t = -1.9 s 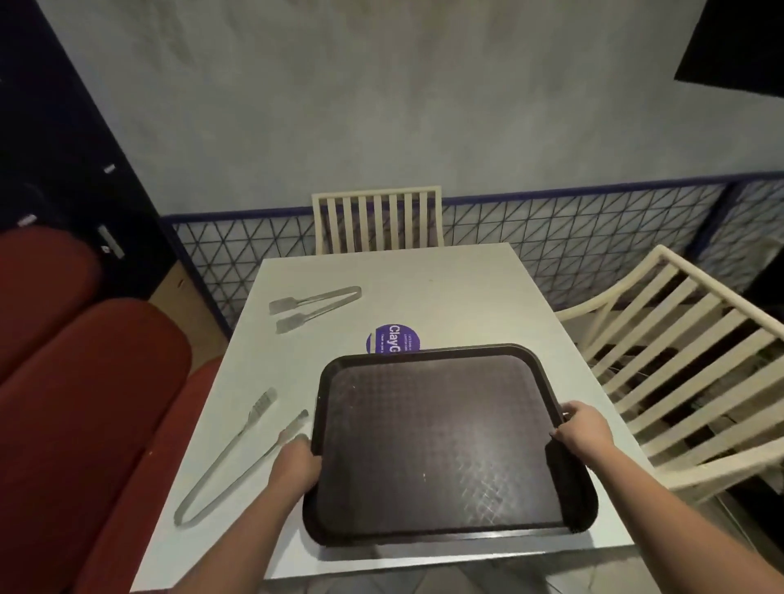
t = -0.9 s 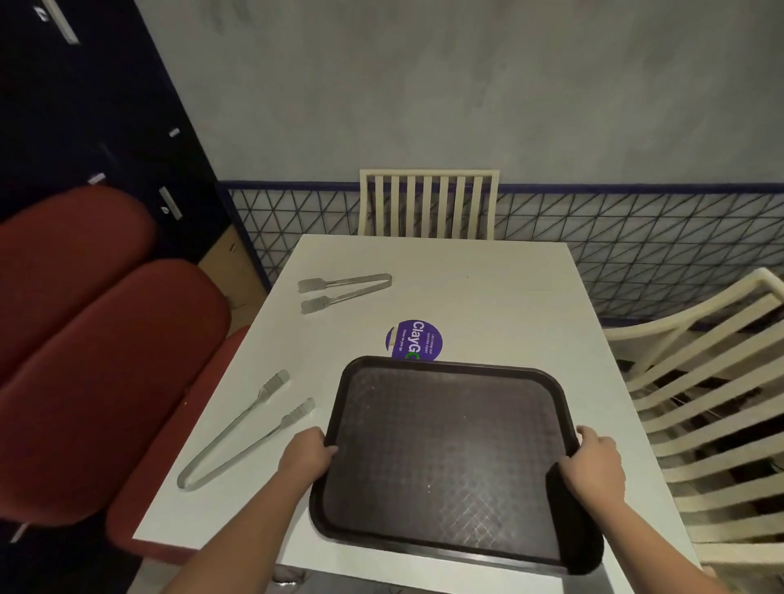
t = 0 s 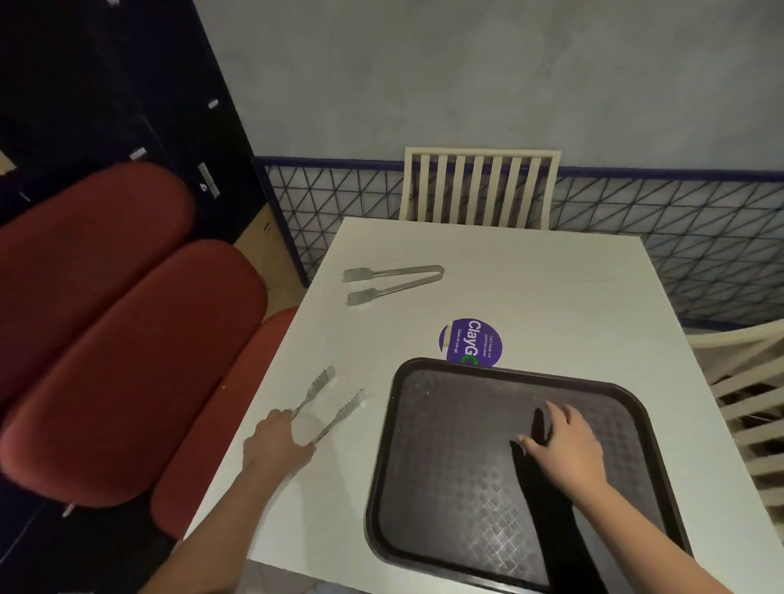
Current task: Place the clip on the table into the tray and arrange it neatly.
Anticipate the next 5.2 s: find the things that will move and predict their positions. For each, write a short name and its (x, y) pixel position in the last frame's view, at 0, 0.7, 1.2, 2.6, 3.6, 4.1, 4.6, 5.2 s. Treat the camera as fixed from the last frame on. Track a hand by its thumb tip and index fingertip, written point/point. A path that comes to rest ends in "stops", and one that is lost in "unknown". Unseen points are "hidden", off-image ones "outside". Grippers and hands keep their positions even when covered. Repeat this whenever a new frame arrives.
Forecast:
metal tongs: (300, 429) (465, 463) (472, 460) (472, 460) (465, 465) stops
metal tongs: (391, 282) (391, 282) (391, 282) (417, 273) (559, 483) stops
left hand: (315, 444)/(294, 424) (501, 463)/(449, 431) (458, 399)/(413, 377) (344, 371)/(339, 318) (455, 456)/(449, 424) (454, 466)/(452, 428) (456, 467)/(451, 425) (457, 465)/(454, 432)
right hand: (520, 434)/(550, 401) (546, 492)/(574, 431) (521, 435)/(544, 393) (412, 293)/(432, 273) (528, 463)/(595, 434) (535, 494)/(589, 448) (533, 494)/(584, 449) (570, 494)/(577, 462)

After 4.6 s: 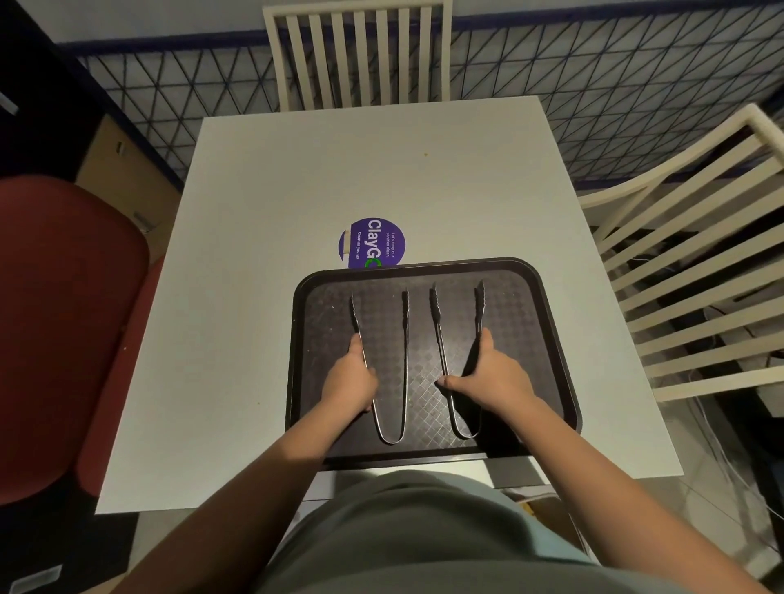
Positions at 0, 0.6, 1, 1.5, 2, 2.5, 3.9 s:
dark brown plastic tray: (426, 358) (426, 358) (426, 358) (426, 358) (426, 358) (426, 358) (385, 362)
left hand: (369, 370)/(361, 333) (369, 368)/(364, 339) (369, 369)/(365, 338) (369, 369)/(366, 336) (370, 368)/(366, 334) (351, 345)/(338, 334) (257, 383)/(239, 369)
right hand: (439, 377)/(485, 325) (473, 367)/(480, 337) (474, 368)/(481, 337) (474, 372)/(480, 339) (472, 369)/(479, 337) (493, 353)/(499, 340) (500, 365)/(512, 343)

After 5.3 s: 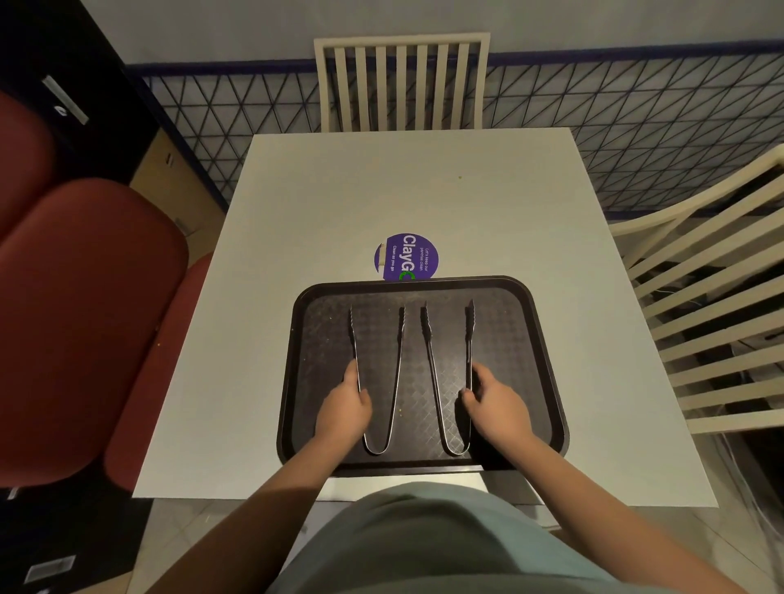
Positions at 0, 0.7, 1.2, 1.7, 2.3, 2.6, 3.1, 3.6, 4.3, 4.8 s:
dark brown plastic tray: (418, 370) (418, 370) (420, 373) (417, 362) (399, 360) (397, 350) (403, 354) stops
metal tongs: (377, 380) (381, 313) (381, 313) (381, 313) (381, 313) (381, 313) (378, 306) (385, 306) (377, 349) (377, 353)
metal tongs: (452, 378) (452, 377) (452, 377) (452, 377) (452, 377) (452, 377) (388, 367) (480, 297) (479, 327) (456, 316)
left hand: (363, 389)/(356, 355) (353, 379)/(313, 360) (282, 416)/(281, 396) (325, 345)/(321, 338) (300, 366)/(310, 354) (301, 353)/(307, 342) (325, 323)/(321, 306) (389, 333)/(377, 282) (362, 331)/(396, 321) (413, 334)/(336, 314)
right hand: (466, 387)/(472, 359) (505, 358)/(513, 347) (547, 386)/(550, 390) (486, 469)/(502, 465) (518, 441)/(521, 431) (456, 397)/(464, 352) (419, 391)/(409, 354) (474, 342)/(502, 315) (463, 362)/(487, 343) (438, 339)/(470, 317)

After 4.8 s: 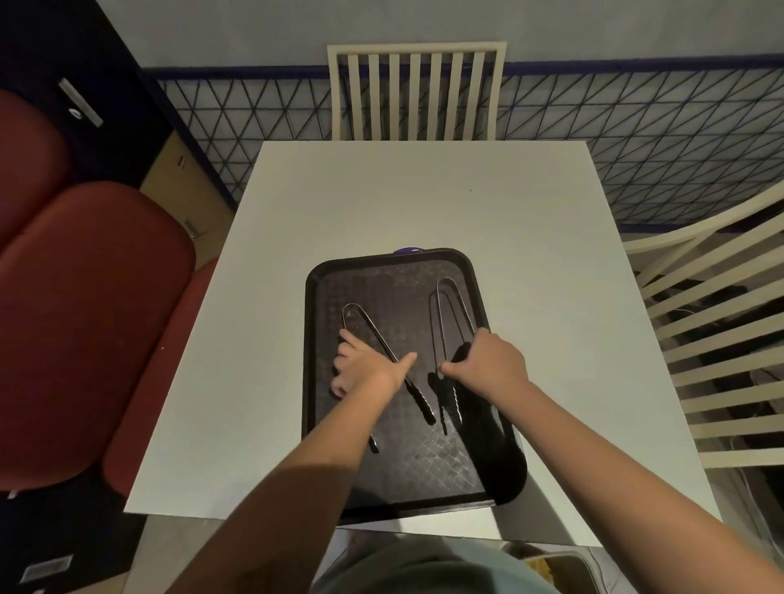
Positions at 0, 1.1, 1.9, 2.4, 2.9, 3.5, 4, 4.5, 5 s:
dark brown plastic tray: (404, 374) (404, 374) (404, 375) (364, 324) (311, 266) stops
metal tongs: (377, 374) (360, 375) (362, 378) (362, 378) (362, 378) (270, 254) (270, 254) (264, 253) (261, 251)
metal tongs: (459, 343) (446, 366) (449, 367) (449, 367) (449, 367) (340, 255) (343, 256) (334, 251) (334, 256)
left hand: (415, 354)/(338, 330) (394, 376)/(339, 339) (304, 456)/(312, 439) (259, 386)/(272, 386) (210, 313)/(215, 310) (248, 272)/(247, 271) (242, 276)/(247, 271) (229, 289)/(236, 284) (225, 290)/(234, 289)
right hand: (440, 362)/(475, 340) (428, 379)/(470, 338) (519, 443)/(519, 434) (465, 384)/(466, 380) (385, 322)/(387, 320) (345, 278)/(366, 280) (360, 286)/(374, 278) (351, 282)/(371, 283) (357, 297)/(373, 286)

